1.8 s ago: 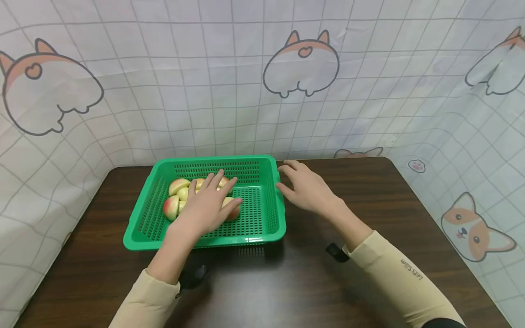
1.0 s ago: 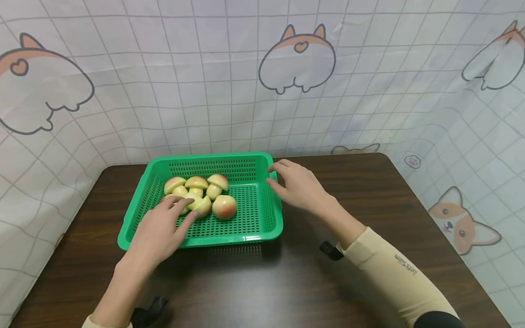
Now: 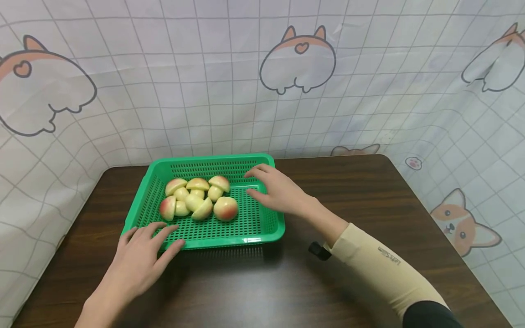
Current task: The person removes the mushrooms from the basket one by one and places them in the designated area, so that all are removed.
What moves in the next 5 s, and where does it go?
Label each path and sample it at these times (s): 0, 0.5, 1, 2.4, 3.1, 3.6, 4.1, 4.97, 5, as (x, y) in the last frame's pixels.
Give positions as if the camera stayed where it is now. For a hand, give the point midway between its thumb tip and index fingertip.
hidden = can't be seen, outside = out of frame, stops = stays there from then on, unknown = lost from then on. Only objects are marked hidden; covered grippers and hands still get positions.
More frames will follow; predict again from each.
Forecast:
left hand: (184, 233) (190, 237) stops
right hand: (247, 185) (242, 187) (241, 189) (228, 199) (222, 206) (224, 211) stops

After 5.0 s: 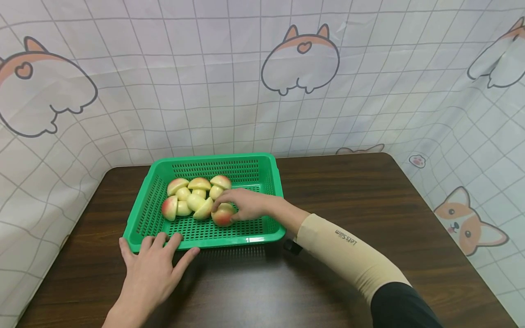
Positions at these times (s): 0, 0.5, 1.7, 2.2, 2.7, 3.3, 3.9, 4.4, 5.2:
yellow toy mushroom with red-tinged cap: (223, 215) (225, 212) (228, 212) (226, 206) (230, 199) (247, 187) (260, 179) (270, 172) (281, 174)
right hand: (223, 214) (221, 209) (226, 213) (222, 207) (226, 199) (240, 186) (251, 178) (261, 172) (273, 170)

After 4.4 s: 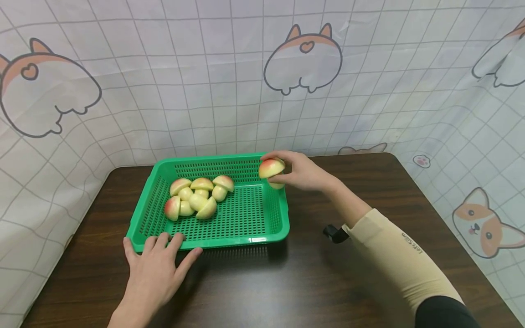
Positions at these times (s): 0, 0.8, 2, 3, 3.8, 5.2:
yellow toy mushroom with red-tinged cap: (273, 171) (284, 174) (299, 184) (299, 190) stops
right hand: (265, 171) (276, 170) (290, 179) (291, 184) (291, 184) (299, 177)

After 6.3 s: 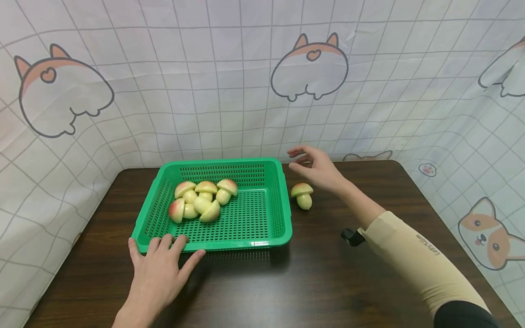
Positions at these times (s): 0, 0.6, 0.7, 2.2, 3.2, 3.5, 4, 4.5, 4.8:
yellow toy mushroom with red-tinged cap: (226, 190) (226, 190) (226, 190) (226, 190) (226, 197) (226, 201) (228, 204) (238, 205) (237, 205)
right hand: (287, 160) (263, 168) (259, 171) (229, 191) (227, 194) (228, 196) (226, 197) (229, 203) (229, 204)

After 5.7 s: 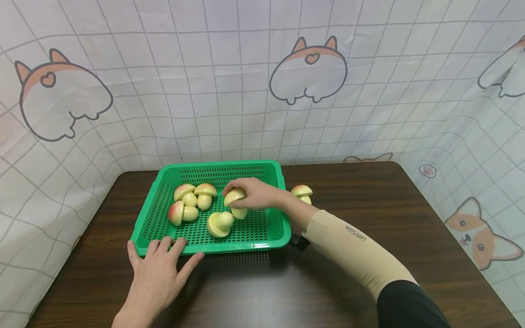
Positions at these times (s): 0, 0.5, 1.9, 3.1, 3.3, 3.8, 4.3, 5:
yellow toy mushroom with red-tinged cap: (236, 201) (245, 194) (278, 187) (314, 186) (317, 187) (325, 190) (329, 193) (328, 197)
right hand: (228, 199) (236, 191) (269, 181) (304, 179) (308, 180) (315, 183) (320, 186) (319, 189)

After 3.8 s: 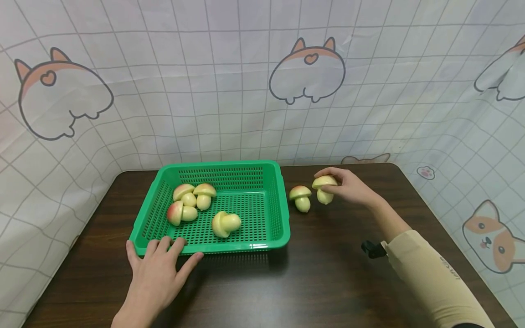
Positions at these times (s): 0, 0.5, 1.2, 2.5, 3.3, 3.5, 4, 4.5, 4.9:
right hand: (315, 182) (319, 185) (318, 189) (317, 188) (319, 186) (322, 181) (320, 168) (301, 168) (284, 175)

